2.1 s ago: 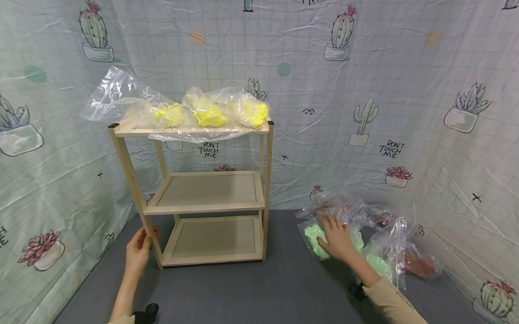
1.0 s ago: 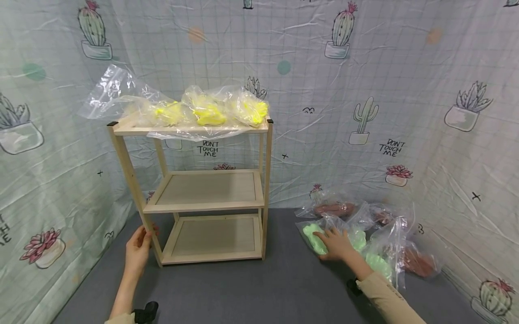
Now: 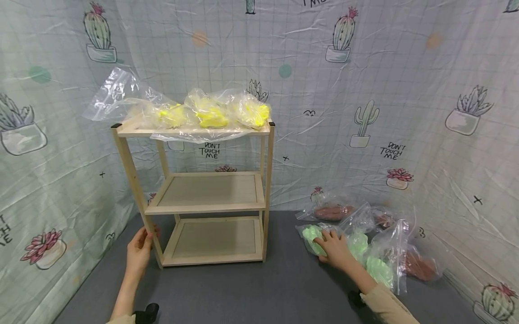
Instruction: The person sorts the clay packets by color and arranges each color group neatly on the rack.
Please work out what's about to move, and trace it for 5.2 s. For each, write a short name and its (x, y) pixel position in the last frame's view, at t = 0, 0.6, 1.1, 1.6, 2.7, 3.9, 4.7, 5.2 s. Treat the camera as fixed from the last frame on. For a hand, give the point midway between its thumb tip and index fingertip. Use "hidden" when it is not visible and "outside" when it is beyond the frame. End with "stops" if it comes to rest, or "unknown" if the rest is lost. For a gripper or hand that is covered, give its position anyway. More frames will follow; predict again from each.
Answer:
green clay packet: (314, 240) (311, 230) (304, 213) (297, 191) (225, 184) (233, 194) (230, 191) (212, 191)
right hand: (315, 250) (312, 242) (308, 229) (305, 212) (233, 206) (244, 213) (229, 216) (209, 216)

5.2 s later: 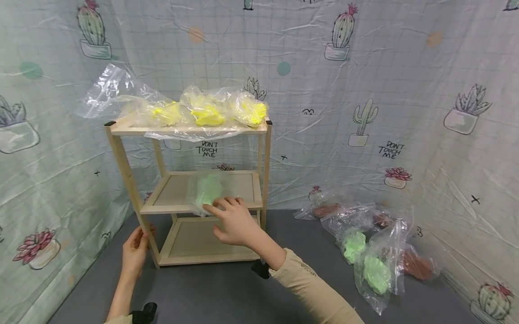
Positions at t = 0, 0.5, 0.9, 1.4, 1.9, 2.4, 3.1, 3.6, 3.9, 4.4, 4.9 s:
green clay packet: (209, 190) (191, 187) (181, 184) stops
right hand: (205, 216) (186, 213) (175, 210) (177, 211) (215, 225) (287, 253) (358, 265) (362, 281) (362, 284) (365, 280) (366, 282)

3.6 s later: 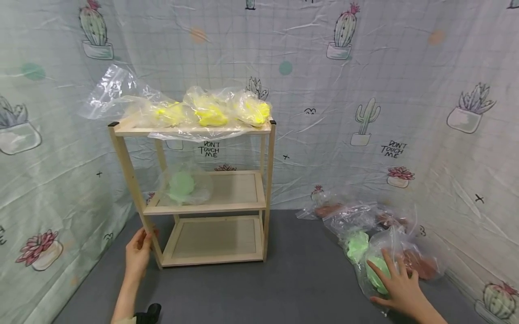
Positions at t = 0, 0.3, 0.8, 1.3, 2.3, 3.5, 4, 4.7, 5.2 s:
green clay packet: (378, 273) (378, 274) (378, 274) (378, 274) (375, 279) (332, 243) (307, 220) (253, 203) (222, 198)
right hand: (366, 281) (366, 284) (369, 280) (370, 282) (366, 284) (323, 257) (299, 241) (247, 223) (220, 214)

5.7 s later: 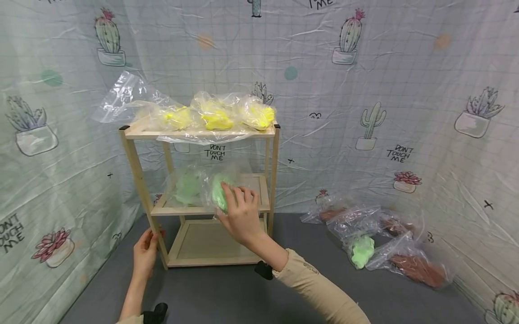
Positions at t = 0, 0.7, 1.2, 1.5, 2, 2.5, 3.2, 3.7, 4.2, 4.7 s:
green clay packet: (222, 193) (225, 192) (230, 191) (232, 179) (224, 180) (223, 185) stops
right hand: (215, 197) (217, 195) (221, 200) (223, 189) (218, 188) (213, 196) (235, 210) (278, 231) (326, 245) (356, 255)

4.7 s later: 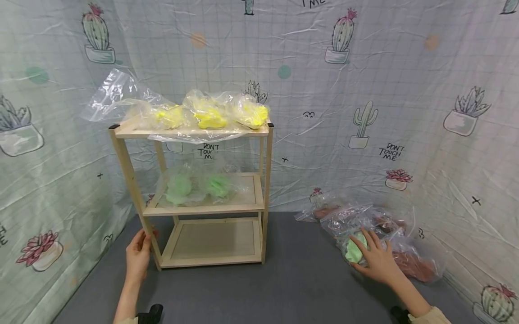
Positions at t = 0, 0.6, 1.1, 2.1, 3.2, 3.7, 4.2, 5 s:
green clay packet: (355, 248) (354, 248) (352, 250) (350, 257) (332, 254) (319, 247) (293, 236) (245, 206)
right hand: (349, 252) (347, 248) (344, 249) (341, 256) (320, 255) (308, 248) (282, 241) (232, 215)

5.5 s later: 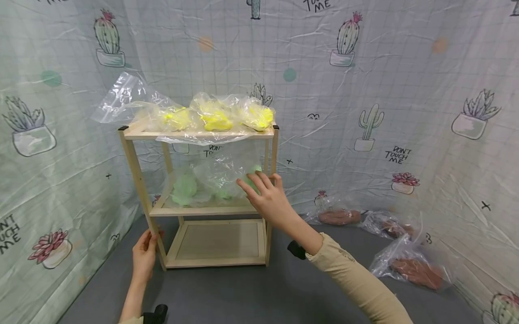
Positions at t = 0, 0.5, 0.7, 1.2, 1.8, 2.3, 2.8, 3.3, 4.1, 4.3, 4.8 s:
right hand: (241, 188) (243, 187) (242, 188) (244, 193) (245, 206) (245, 209) (270, 230) (313, 248) (346, 236) (348, 229) (340, 222)

